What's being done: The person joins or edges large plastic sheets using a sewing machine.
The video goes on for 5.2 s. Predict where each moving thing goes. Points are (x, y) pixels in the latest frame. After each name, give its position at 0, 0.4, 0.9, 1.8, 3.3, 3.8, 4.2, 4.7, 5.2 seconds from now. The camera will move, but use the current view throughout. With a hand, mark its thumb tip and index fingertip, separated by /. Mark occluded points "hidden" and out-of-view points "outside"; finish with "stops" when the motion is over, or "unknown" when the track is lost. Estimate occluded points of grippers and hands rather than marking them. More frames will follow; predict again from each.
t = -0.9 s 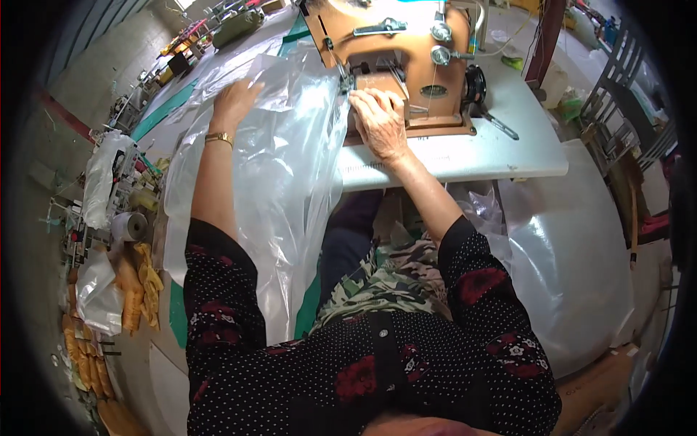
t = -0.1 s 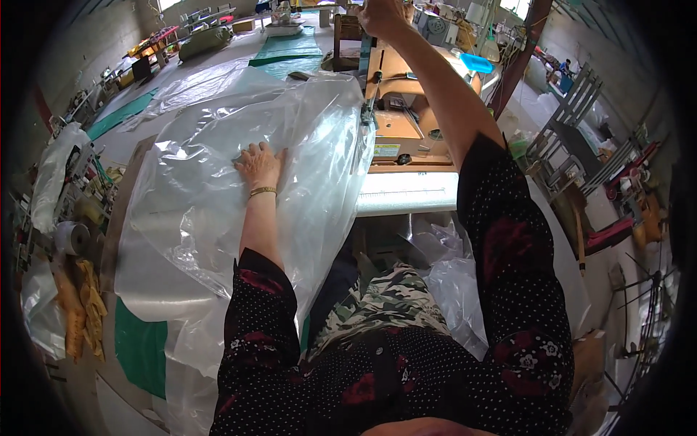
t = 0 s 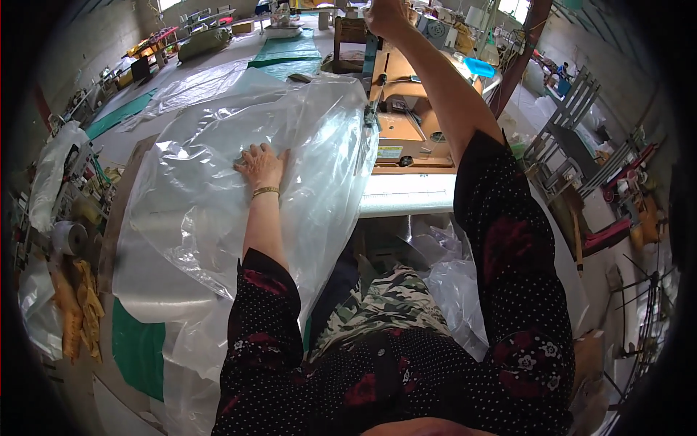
large clear plastic sheet: (264, 182) (258, 194) (259, 200) (244, 229) (284, 234) (286, 216) (299, 215) (287, 204) (285, 225)
left hand: (286, 152)/(263, 147) (268, 158)/(233, 153) (223, 177)/(190, 176) (323, 270)/(313, 258) (267, 206)/(265, 182) (241, 129)/(241, 121) (350, 153)/(337, 162) (357, 250)/(357, 250) (352, 245)/(353, 247)
right hand: (368, 18)/(371, 18) (370, 12)/(376, 11) (365, 43)/(367, 31) (336, 258)/(337, 268) (348, 199)/(353, 180) (323, 171)/(328, 138) (323, 178)/(326, 146) (382, 237)/(395, 222) (357, 273)/(369, 277)

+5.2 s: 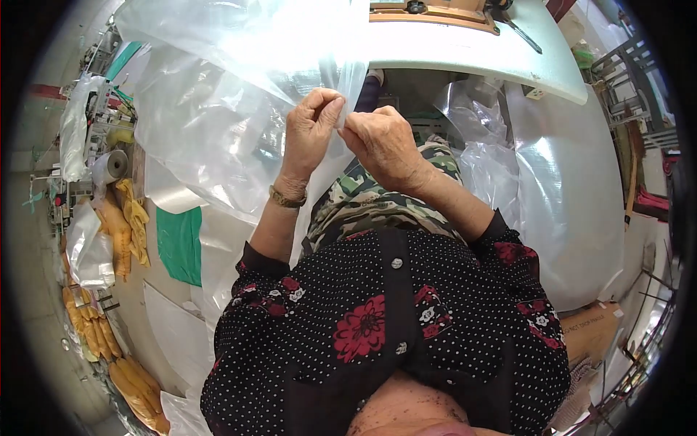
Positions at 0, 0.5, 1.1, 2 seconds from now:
large clear plastic sheet: (251, 82) (250, 87) (262, 51) (231, 88)
left hand: (338, 99)/(341, 102) (335, 98)/(338, 99) (251, 60)/(251, 58) (313, 111)/(312, 104)
right hand: (344, 133)/(360, 139) (335, 147)/(346, 150) (305, 41)/(314, 39) (344, 19)/(330, 6)

